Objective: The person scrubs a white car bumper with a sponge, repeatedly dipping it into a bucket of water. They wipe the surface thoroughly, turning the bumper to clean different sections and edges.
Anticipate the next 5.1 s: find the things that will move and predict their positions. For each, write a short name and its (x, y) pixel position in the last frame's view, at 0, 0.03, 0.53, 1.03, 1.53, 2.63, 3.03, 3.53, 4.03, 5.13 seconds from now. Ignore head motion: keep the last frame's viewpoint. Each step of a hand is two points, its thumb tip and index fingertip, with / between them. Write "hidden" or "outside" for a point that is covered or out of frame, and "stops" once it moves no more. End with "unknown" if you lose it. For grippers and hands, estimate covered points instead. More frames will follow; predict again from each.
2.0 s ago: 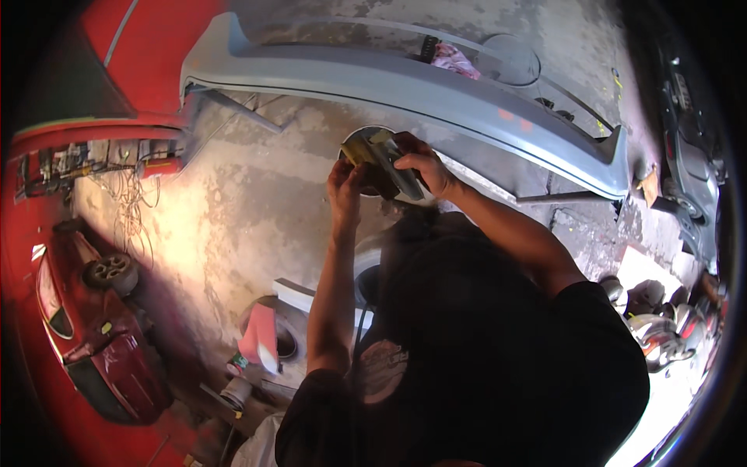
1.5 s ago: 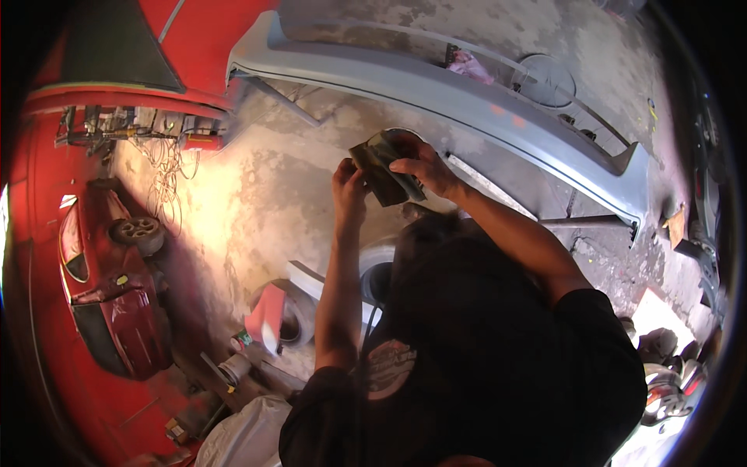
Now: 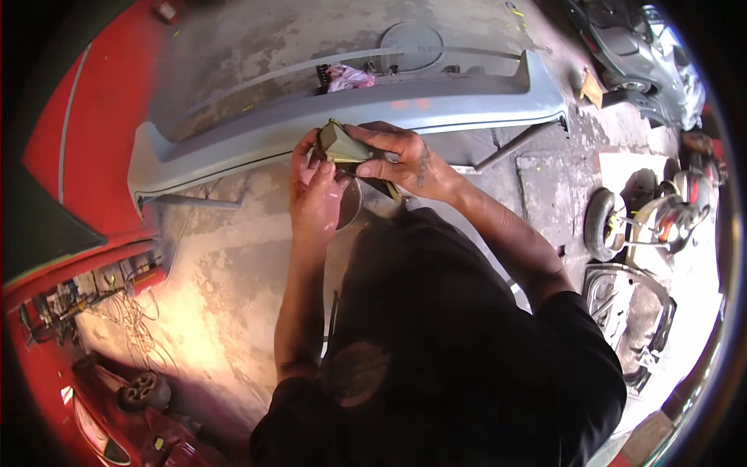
sanding sponge block wrapped in yellowish sandpaper: (350, 149) (355, 145) (470, 100) (447, 99) (389, 108) (471, 100) (451, 101) (440, 96) (384, 107) (467, 83)
pale gray car bumper: (338, 116) (338, 116) (346, 125) (345, 131) (348, 127) (352, 128) (350, 127) (353, 123) (349, 129) (358, 139)
left hand: (332, 166)/(316, 132) (340, 163)/(326, 130) (288, 142)/(304, 129) (284, 142)/(305, 130) (288, 137)/(308, 128) (282, 145)/(313, 129) (281, 144)/(309, 130) (286, 142)/(311, 127) (284, 140)/(310, 128) (307, 141)/(313, 134)
right hand: (359, 177)/(350, 131) (367, 173)/(359, 127) (466, 121)/(458, 92) (451, 119)/(436, 94) (412, 123)/(392, 101) (464, 119)/(450, 98) (448, 120)/(430, 98) (444, 112)/(429, 91) (412, 120)/(385, 99) (452, 91)/(442, 82)

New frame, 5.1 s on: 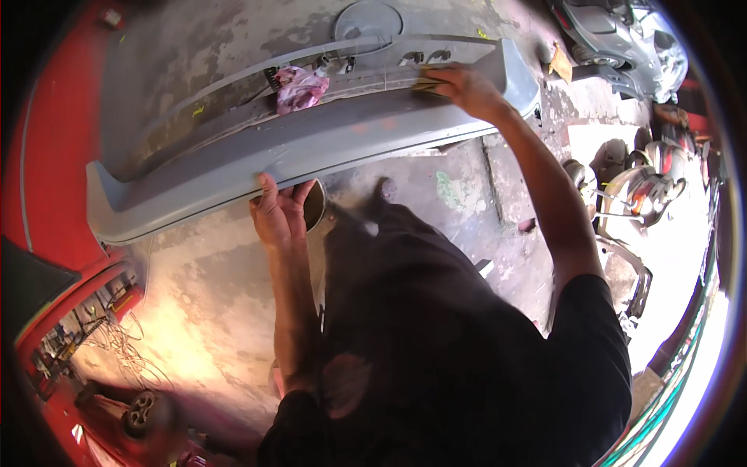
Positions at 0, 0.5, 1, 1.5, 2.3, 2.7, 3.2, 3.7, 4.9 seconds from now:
sanding sponge block wrapped in yellowish sandpaper: (434, 83) (484, 78) (459, 81) (500, 51) (455, 76) (294, 109) (288, 118) (328, 97) (399, 117)
pale gray car bumper: (315, 141) (326, 137) (330, 141) (340, 144) (335, 135) (327, 143) (317, 150) (329, 146) (344, 138)
left hand: (259, 176)/(265, 160) (259, 173)/(267, 157) (253, 177)/(254, 161) (254, 183)/(252, 169) (255, 182)/(252, 167) (258, 176)/(257, 159) (262, 178)/(259, 158) (257, 180)/(259, 162) (249, 187)/(252, 164)
right hand: (418, 93)/(405, 82) (467, 85)/(465, 80) (470, 86)/(463, 73) (505, 60)/(502, 56) (444, 90)/(430, 77) (316, 111)/(302, 96) (312, 125)/(298, 111) (342, 111)/(330, 97) (422, 131)/(406, 108)

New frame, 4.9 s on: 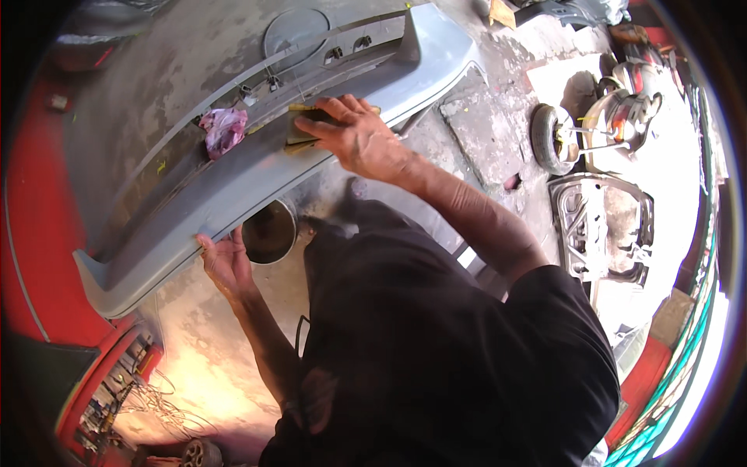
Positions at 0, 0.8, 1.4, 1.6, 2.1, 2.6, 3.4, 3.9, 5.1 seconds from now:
sanding sponge block wrapped in yellowish sandpaper: (312, 127) (325, 150) (301, 156) (295, 155) (284, 162) (332, 127) (342, 114) (267, 149) (262, 159)
pale gray car bumper: (266, 166) (260, 162) (240, 179) (237, 180) (247, 172) (270, 147) (258, 166) (239, 179) (237, 184)
left hand: (198, 238)/(198, 215) (190, 228)/(196, 206) (188, 227)/(193, 206) (190, 225)/(195, 203) (182, 224)/(190, 201) (166, 233)/(175, 213) (181, 234)/(188, 212) (193, 227)/(201, 204) (192, 230)/(199, 207)
right hand: (340, 132)/(315, 115) (364, 150)/(336, 139) (329, 165)/(293, 163) (323, 168)/(291, 163) (325, 165)/(290, 166) (367, 136)/(342, 126) (361, 126)/(330, 113) (296, 155)/(269, 142) (294, 163)/(260, 153)

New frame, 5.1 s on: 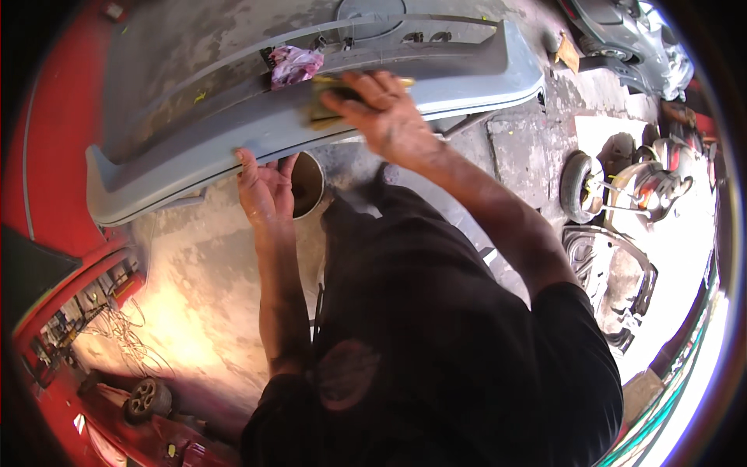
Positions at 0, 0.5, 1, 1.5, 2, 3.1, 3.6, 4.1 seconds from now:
sanding sponge block wrapped in yellowish sandpaper: (337, 100) (315, 115) (372, 92) (406, 78) (385, 81) (319, 117) (340, 108) (401, 93)
right hand: (367, 115)/(339, 93) (351, 120)/(320, 105) (398, 105)/(373, 84) (411, 99)/(390, 75) (399, 101)/(374, 77) (370, 124)/(331, 108) (370, 120)/(337, 105) (410, 114)/(384, 93)

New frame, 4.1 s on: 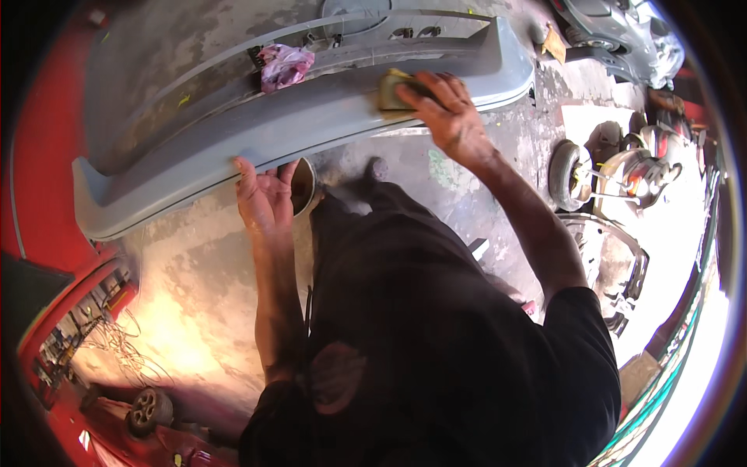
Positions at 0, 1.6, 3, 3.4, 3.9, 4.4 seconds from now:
sanding sponge block wrapped in yellowish sandpaper: (403, 92) (317, 116) (333, 135) (373, 123) (368, 125) (283, 142)
pale gray car bumper: (301, 120) (292, 123) (324, 107) (308, 120) (265, 130) (213, 159)
left hand: (234, 161)/(247, 139) (234, 160)/(249, 135) (222, 160)/(242, 139) (222, 160)/(245, 135) (197, 183)/(241, 142) (126, 226)/(140, 189)
right hand: (411, 113)/(386, 92) (348, 127)/(312, 110) (365, 152)/(341, 136) (393, 139)/(371, 123) (384, 139)/(362, 125) (300, 165)/(270, 151)

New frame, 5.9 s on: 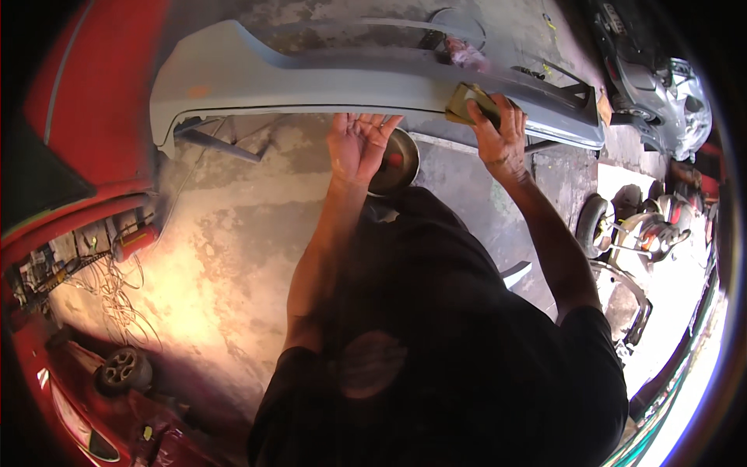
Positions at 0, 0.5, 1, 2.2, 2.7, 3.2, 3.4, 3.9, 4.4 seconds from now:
sanding sponge block wrapped in yellowish sandpaper: (472, 105) (517, 97) (544, 111) (393, 68) (320, 59) (285, 60) (389, 64) (408, 66) (441, 67)
pale gray car bumper: (403, 86) (434, 92) (453, 94) (448, 109) (423, 100) (409, 93) (395, 95) (392, 91) (400, 94)
left hand: (338, 100)/(362, 86) (325, 104)/(351, 85) (330, 102)/(343, 88) (364, 109)/(361, 99) (377, 102)/(372, 90) stops
right hand: (466, 121)/(454, 99) (503, 116)/(499, 92) (531, 128)/(535, 106) (423, 81)/(409, 61) (348, 69)/(330, 55) (309, 70)/(293, 56) (393, 72)/(372, 58) (416, 76)/(391, 60) (441, 79)/(424, 62)

